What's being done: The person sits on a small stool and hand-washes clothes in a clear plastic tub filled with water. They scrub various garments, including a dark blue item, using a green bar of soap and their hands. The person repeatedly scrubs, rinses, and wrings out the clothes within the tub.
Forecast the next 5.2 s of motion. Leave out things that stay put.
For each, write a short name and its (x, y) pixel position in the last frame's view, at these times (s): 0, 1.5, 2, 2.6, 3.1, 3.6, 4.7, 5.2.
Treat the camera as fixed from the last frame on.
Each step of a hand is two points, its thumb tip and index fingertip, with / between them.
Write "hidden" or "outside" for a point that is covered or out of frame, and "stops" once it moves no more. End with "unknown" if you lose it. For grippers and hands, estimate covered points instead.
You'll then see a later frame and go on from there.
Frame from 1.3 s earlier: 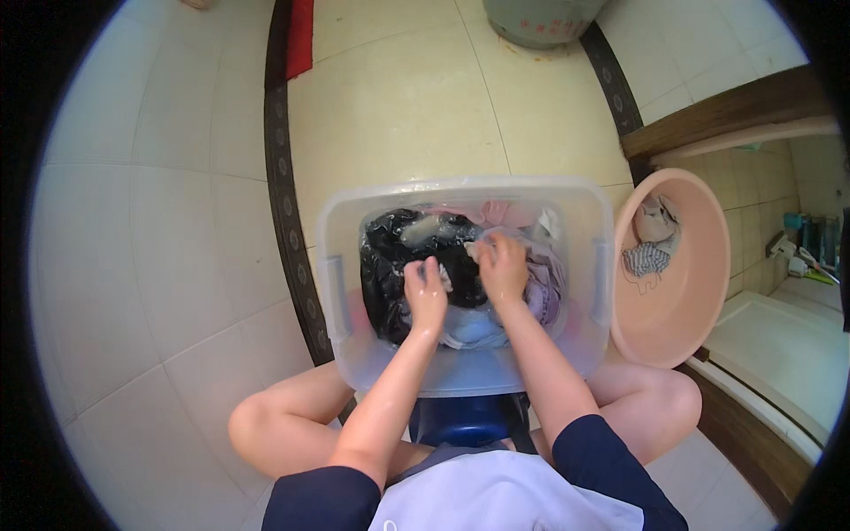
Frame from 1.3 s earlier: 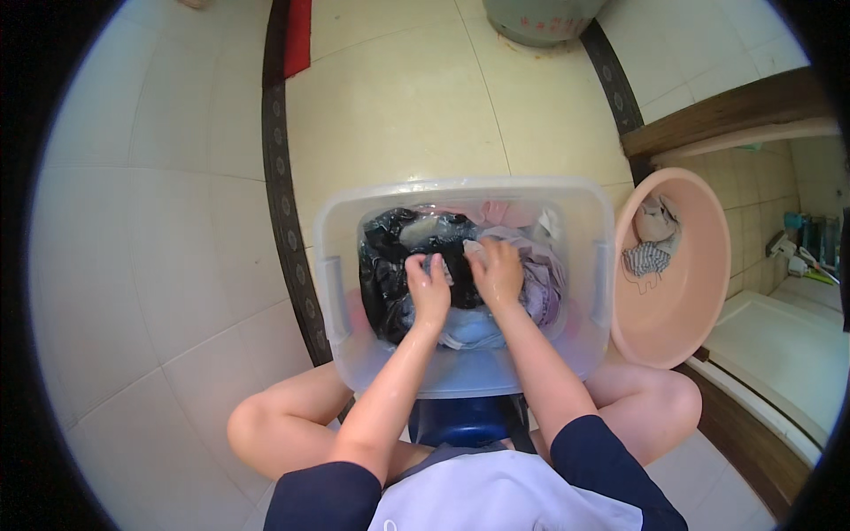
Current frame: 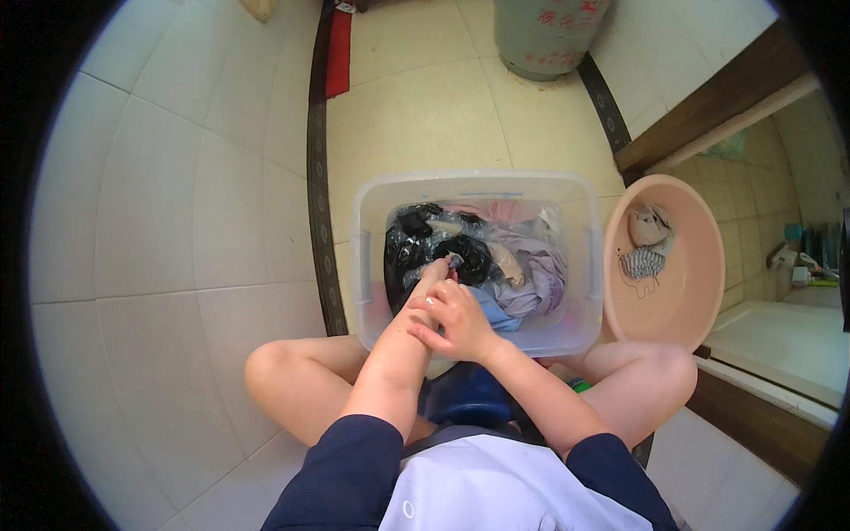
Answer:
beige underwear: (502, 263) (465, 232) (456, 254) (477, 267) (466, 272) (463, 247) (461, 258) (466, 255)
left hand: (450, 255)/(451, 264) (419, 227)/(406, 212) (442, 251)/(446, 244) (464, 252)/(473, 254) (448, 269)/(446, 268) (456, 250)/(461, 243) (455, 238)/(467, 249) (434, 233)/(426, 234)
right hand: (423, 316)/(422, 302) (495, 245)/(503, 220) (474, 262)/(472, 261) (488, 228)/(495, 241) (478, 276)/(480, 276) (447, 244)/(454, 254) (419, 294)/(424, 274) (493, 247)/(496, 250)

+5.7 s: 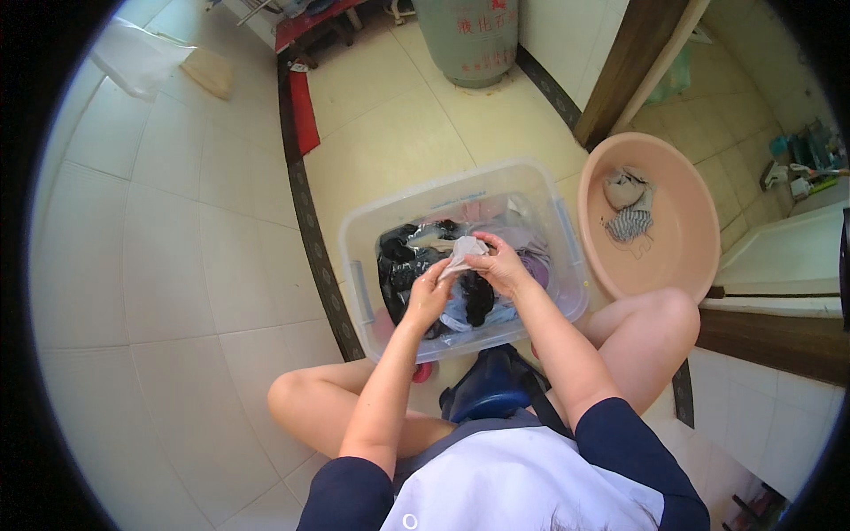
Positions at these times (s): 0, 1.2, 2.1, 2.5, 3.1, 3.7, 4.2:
beige underwear: (464, 254) (465, 273) (462, 281) (470, 289) (459, 274) (460, 249) (448, 252)
left hand: (453, 276)/(453, 262) (443, 316)/(439, 314) (434, 262)/(446, 268) (456, 266)/(463, 272) (413, 301)/(406, 289) (401, 296)/(394, 292) (382, 253)/(383, 249)
right hand: (468, 255)/(473, 234) (498, 293)/(498, 293) (487, 266)/(479, 267) (472, 266)/(474, 266) (515, 269)/(515, 264) (536, 237)/(538, 229) (504, 225)/(505, 210)

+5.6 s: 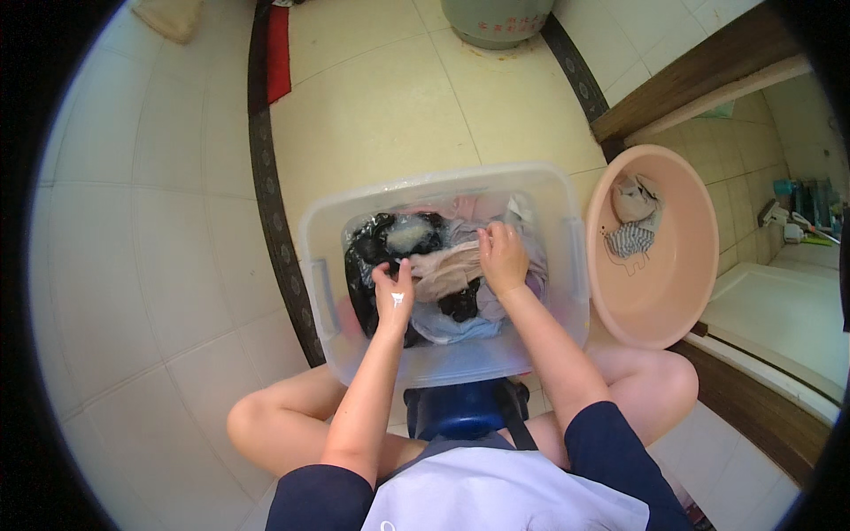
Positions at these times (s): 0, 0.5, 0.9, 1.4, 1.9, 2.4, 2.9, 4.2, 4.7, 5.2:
beige underwear: (446, 269) (451, 284) (448, 248) (450, 257) (435, 264) (561, 237) (647, 220) (662, 240) stops
light blue and navy shirt: (449, 327) (449, 327) (449, 327) (449, 327) (449, 327) (449, 327) (442, 313) (455, 334) (483, 278) (462, 286)
left hand: (405, 262)/(384, 263) (442, 291)/(439, 258) (447, 281)/(445, 261) (461, 331)/(457, 302) (434, 289)/(461, 256) (457, 320)/(452, 306) (407, 296)/(396, 291) (427, 258)/(431, 268) (447, 240)/(465, 243) (412, 263)/(429, 269)
right hand: (484, 237)/(489, 237) (448, 273)/(442, 270) (480, 231)/(487, 237) (457, 272)/(445, 274) (414, 319)/(436, 304) (444, 295)/(447, 290) (659, 218)/(683, 204) (522, 311)/(465, 311) (513, 236)/(512, 233) (455, 301)/(455, 288)

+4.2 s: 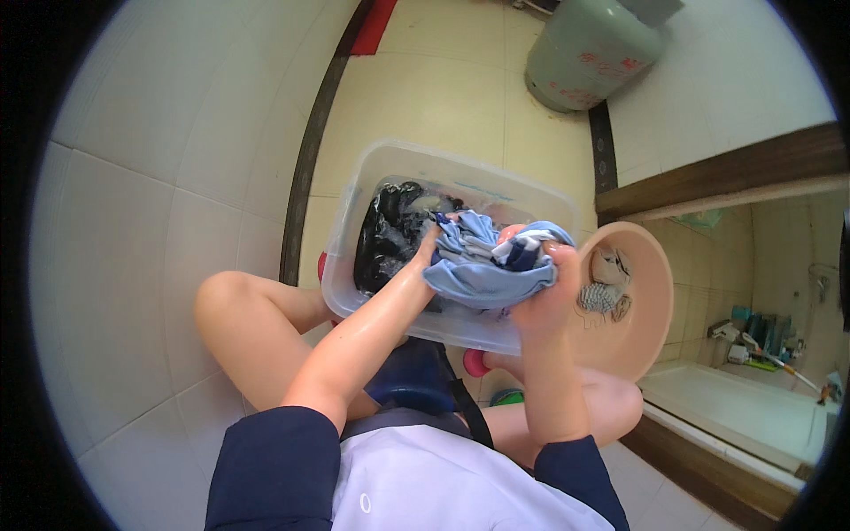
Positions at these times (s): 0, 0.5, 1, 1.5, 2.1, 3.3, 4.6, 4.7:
light blue and navy shirt: (489, 263) (493, 255) (460, 266) (463, 259) (455, 245) (473, 260) (497, 300) (495, 300)
left hand: (462, 218)/(465, 226) (479, 215)/(489, 224) (423, 233)/(435, 245) (439, 228)/(449, 235) (439, 212)/(454, 218) (447, 244)/(429, 246) (421, 351)/(429, 320) (409, 343)/(415, 316)
right hand: (554, 251)/(514, 239) (523, 238)/(520, 238) (447, 278)/(450, 268) (478, 252)/(483, 236) (478, 246)/(467, 236) (487, 243)/(474, 234) (560, 201)/(563, 190) (561, 206)/(565, 191)

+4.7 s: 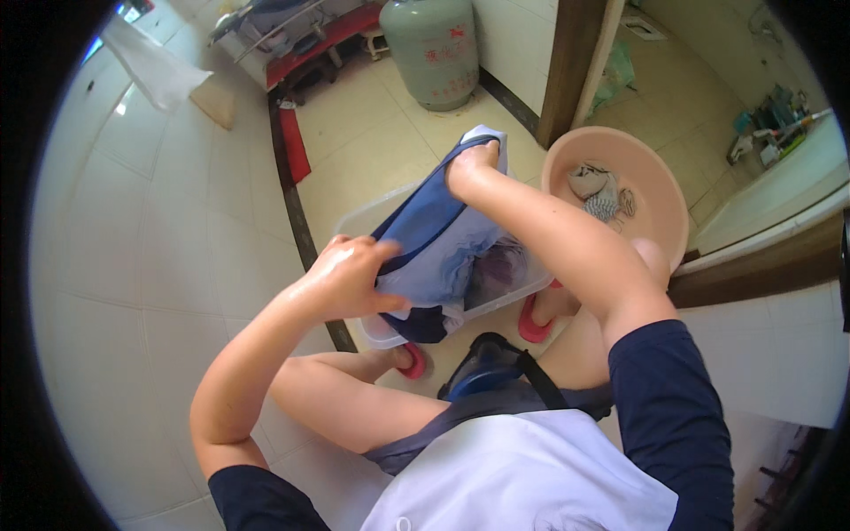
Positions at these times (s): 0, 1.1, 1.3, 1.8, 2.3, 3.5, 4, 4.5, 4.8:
light blue and navy shirt: (438, 246) (432, 232) (442, 259) (460, 256) (455, 256) (412, 290) (411, 287) (439, 270) (433, 266)
green soap bar: hidden hidden hidden hidden hidden (586, 355) (581, 357) (659, 326) (678, 158)
left hand: (385, 302)/(379, 282) (358, 246)/(371, 236) (400, 248)/(412, 251) (400, 262)/(421, 270) (390, 278)/(410, 254) (352, 264)/(380, 263) (354, 261)/(383, 255) (376, 254)/(419, 236) (385, 248)/(424, 227)
right hand: (460, 160)/(459, 150) (448, 161)/(468, 166) (425, 204)/(434, 206) (400, 283)/(405, 283) (387, 286)/(393, 283) (577, 356)/(596, 358) (572, 360)/(592, 362) (644, 321)/(670, 313) (641, 172)/(667, 136)

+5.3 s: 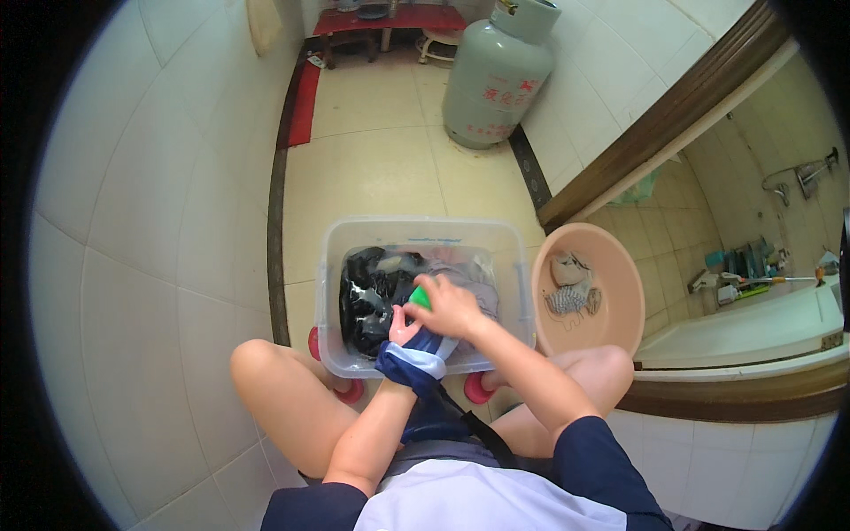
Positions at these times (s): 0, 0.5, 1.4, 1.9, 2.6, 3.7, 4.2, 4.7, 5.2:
light blue and navy shirt: (418, 353) (438, 320) (436, 324) (429, 336) (419, 331) (433, 326) (450, 340) (432, 327) (448, 304)
green soap bar: (421, 299) (399, 345) (397, 343) (540, 245) (501, 418) hidden hidden hidden hidden
left hand: (400, 299)/(434, 287) (382, 318)/(404, 298) (381, 332)/(398, 302) (409, 292)/(449, 295) (412, 306)/(424, 319) (432, 285)/(433, 280) (429, 285)/(434, 302) (410, 267)/(420, 287) (426, 296)/(423, 287)
right hand: (404, 321)/(415, 290) (398, 348)/(398, 320) (389, 354)/(394, 322) (536, 259)/(541, 227) (494, 415)/(514, 415) (459, 309)/(456, 300) (430, 305)/(439, 314) (429, 290)/(430, 289) (481, 253)/(475, 260)

